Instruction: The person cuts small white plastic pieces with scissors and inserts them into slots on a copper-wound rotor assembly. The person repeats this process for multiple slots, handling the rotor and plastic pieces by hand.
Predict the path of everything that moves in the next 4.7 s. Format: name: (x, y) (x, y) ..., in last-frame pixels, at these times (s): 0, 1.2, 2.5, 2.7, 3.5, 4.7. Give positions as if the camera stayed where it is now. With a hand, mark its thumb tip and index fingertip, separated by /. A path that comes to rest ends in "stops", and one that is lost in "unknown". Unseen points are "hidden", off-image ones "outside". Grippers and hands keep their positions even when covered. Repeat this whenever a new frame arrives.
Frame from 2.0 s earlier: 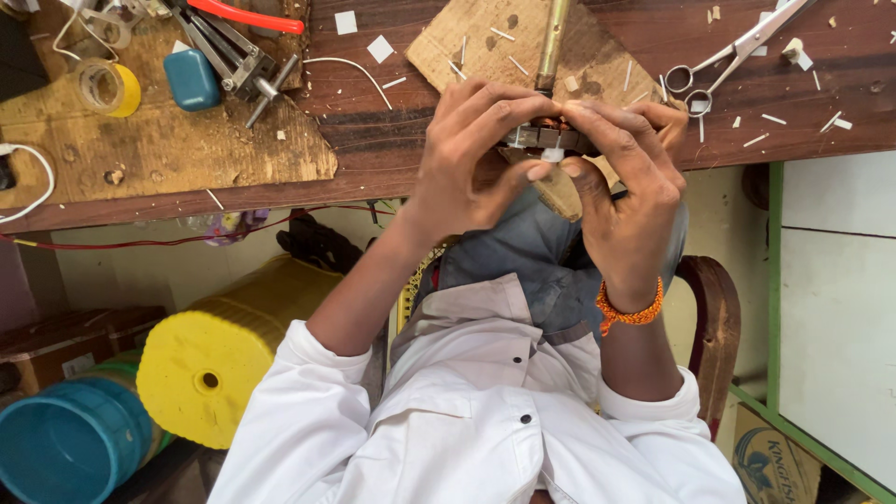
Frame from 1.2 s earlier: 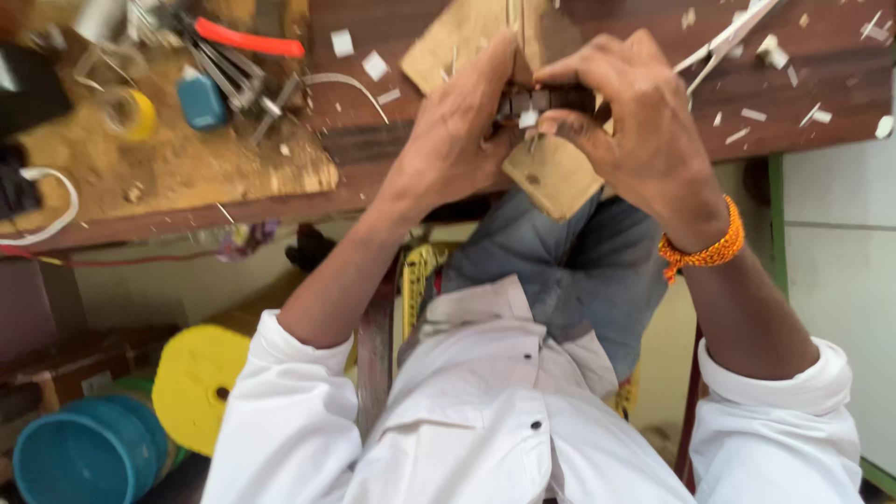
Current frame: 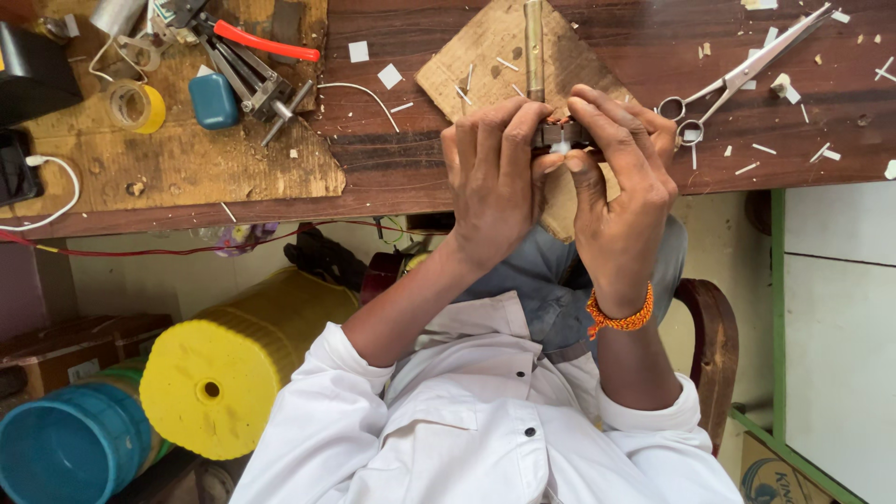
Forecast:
copper-wound rotor with shaft: (554, 134) (590, 128) (546, 117) (551, 122) (517, 160) (517, 160)
steel scissors: (736, 77) (736, 77) (736, 77) (736, 77) (736, 77) (737, 235)
small white plastic piece: (560, 147) (582, 153) hidden hidden (561, 242) (585, 231)
left hand: (562, 150)/(540, 102) (579, 160)/(564, 97) (543, 174)/(572, 131) (545, 176)/(570, 135) (555, 255)/(571, 222) (573, 227)/(581, 215)
right hand: (559, 143)/(575, 102) (577, 149)/(597, 104) (585, 170)/(579, 166) (586, 173)/(574, 167) (570, 240)/(579, 231) (683, 280)/(698, 228)

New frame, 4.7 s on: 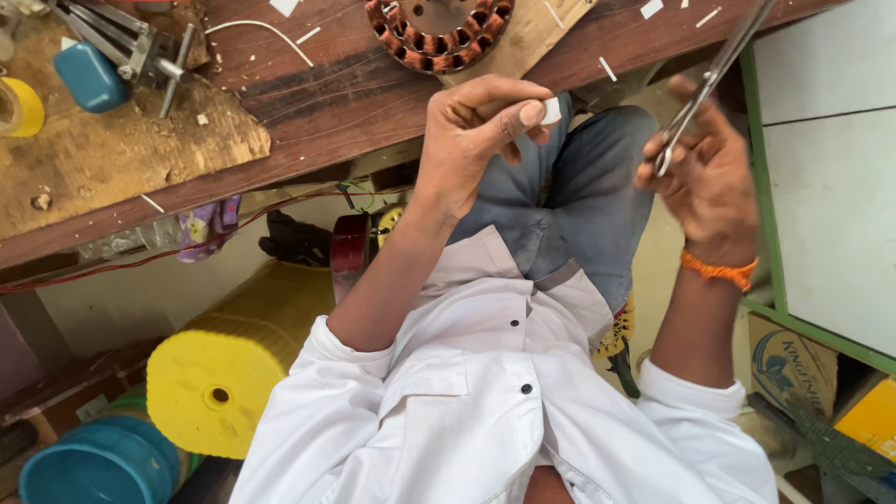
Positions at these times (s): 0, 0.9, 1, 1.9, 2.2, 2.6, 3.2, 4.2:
steel scissors: (711, 80) (572, 180) (565, 178) (654, 70) (691, 24) stops
small white plastic piece: (550, 111) (559, 125) (555, 121) (525, 157) (540, 164) (557, 141) (553, 157) (578, 187)
left hand: (536, 108)/(543, 95) (551, 115)/(552, 115) (547, 109)/(547, 111) (518, 143)/(501, 118) (533, 143)/(531, 127) (537, 168)/(528, 139) (544, 163)/(542, 147) (563, 194)/(569, 176)
right hand: (663, 149)/(670, 92) (560, 283)/(527, 224) (560, 274)/(532, 226) unknown

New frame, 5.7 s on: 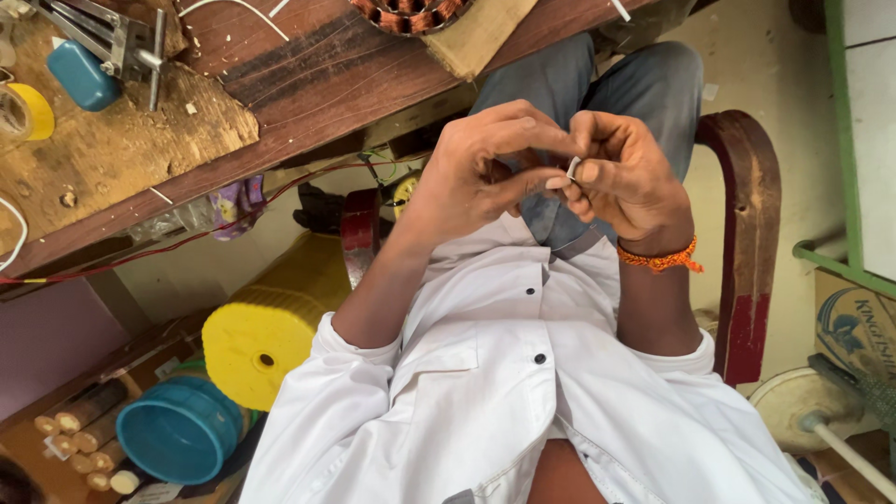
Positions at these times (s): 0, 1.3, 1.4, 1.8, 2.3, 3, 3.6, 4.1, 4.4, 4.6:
copper-wound rotor with shaft: (412, 10) outside outside outside outside outside outside outside outside outside
small white plastic piece: (573, 168) (697, 77) (714, 49) (662, 5) outside outside outside outside outside outside
left hand: (566, 180)/(577, 142) outside outside outside outside outside outside outside outside outside
right hand: (591, 159)/(582, 152) (704, 87)/(710, 81) (718, 59)/(734, 58) (670, 3)/(691, 9) outside outside outside outside outside outside

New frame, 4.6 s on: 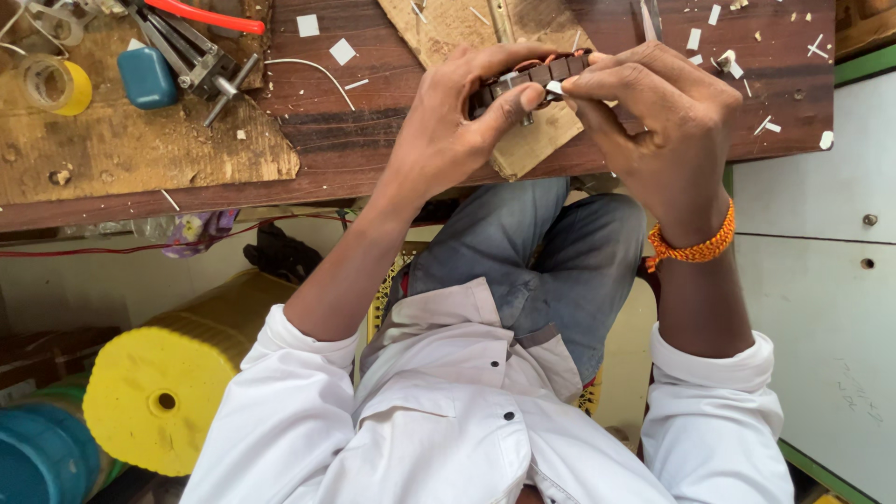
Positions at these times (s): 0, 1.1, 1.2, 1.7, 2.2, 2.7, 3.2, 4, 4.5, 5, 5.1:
copper-wound rotor with shaft: (532, 78) (558, 76) (560, 73) (549, 67) (533, 128) (531, 137) (526, 144) (527, 75) (581, 34) (514, 11) (518, 3)
small white plastic piece: (554, 87) (571, 83) (574, 79) (557, 111) (542, 143) (539, 148) (538, 149) hidden hidden hidden hidden
left hand: (544, 94)/(548, 42) (561, 95)/(562, 49) (561, 91)/(562, 46) (550, 70)/(553, 26) (537, 156)/(528, 86) (538, 148)/(523, 101) (536, 163)/(520, 126) (516, 106)/(518, 37) (547, 30)/outside (508, 28)/outside (508, 24)/outside
right hand: (575, 86)/(579, 79) (585, 96)/(586, 83) (589, 95)/(585, 80) (562, 76)/(569, 57) (532, 150)/(554, 95) (534, 145)/(554, 98) (533, 155)/(550, 135) (531, 99)/(581, 36) (582, 83)/(656, 24) (760, 42)/(760, 15) (771, 19)/(778, 2)

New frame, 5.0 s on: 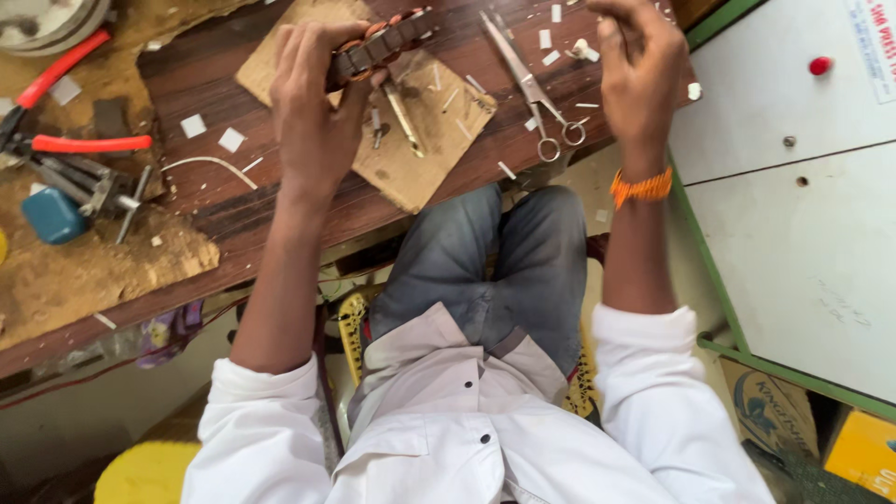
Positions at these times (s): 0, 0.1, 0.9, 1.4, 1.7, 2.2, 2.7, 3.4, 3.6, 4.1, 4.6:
copper-wound rotor with shaft: (378, 49) (377, 41) (341, 65) (336, 69) (336, 69) (336, 69) hidden hidden hidden hidden hidden
steel scissors: (532, 90) (532, 90) (532, 90) (532, 90) (532, 90) (532, 90) (536, 229) (476, 274) (480, 274) (575, 231) (577, 230)
small white plastic piece: (694, 91) (694, 91) (635, 121) (564, 237) (520, 248) (490, 241) (460, 232) (458, 234) (457, 234) (466, 221) (496, 263)
left hand: (375, 66)/(355, 29) (372, 62)/(352, 24) (282, 78)/outside (507, 260)/(510, 225) (514, 254)/(520, 236) (483, 242)/(490, 231) (455, 227)/(459, 219) (456, 223)/(459, 223) (455, 220)/(459, 221) (459, 231)/(471, 226) (490, 269)/(493, 246)
right hand: (601, 13)/outside outside (631, 120)/(643, 119) (569, 234)/(578, 231) (527, 251)/(539, 245) (553, 162)/(578, 127) (520, 296)/(509, 263) (487, 362)/(467, 318) (491, 359)/(480, 329) (508, 255)/(531, 214) (504, 273)/(518, 244)

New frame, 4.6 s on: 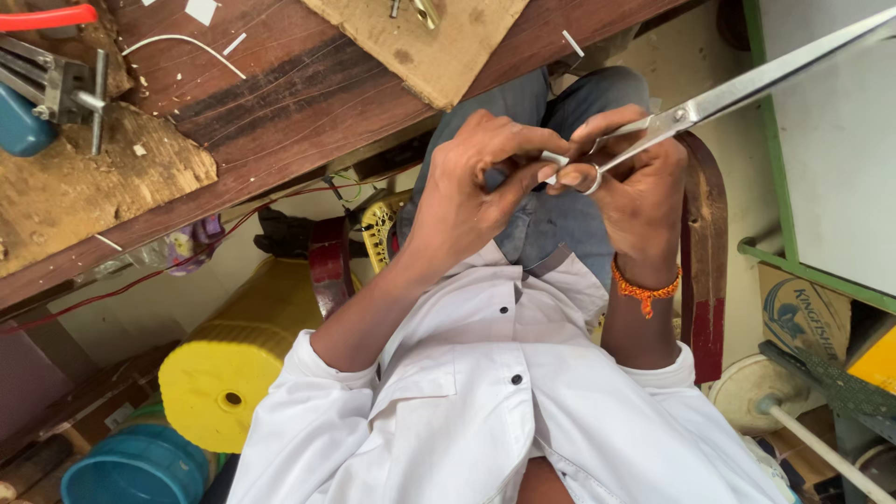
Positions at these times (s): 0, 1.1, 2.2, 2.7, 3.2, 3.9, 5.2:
steel scissors: (679, 118) (516, 187) (538, 177) (555, 173) (542, 160) (519, 181) outside
small white plastic piece: (554, 162) (498, 138) (508, 124) (511, 114) (498, 87) (499, 119) (451, 97)
left hand: (546, 170)/(551, 141) (490, 122)/(491, 116) (498, 109)/(499, 111) (498, 94)/(501, 99) (486, 90)/(483, 64) (483, 113)/(487, 106) (441, 98)/(449, 86)
right hand: (561, 175)/(579, 137) (531, 288)/(484, 226) (551, 269)/(526, 228) (557, 245)/(554, 226) (526, 258)/(515, 191) (515, 271)/(513, 227) (652, 63)/(699, 51)

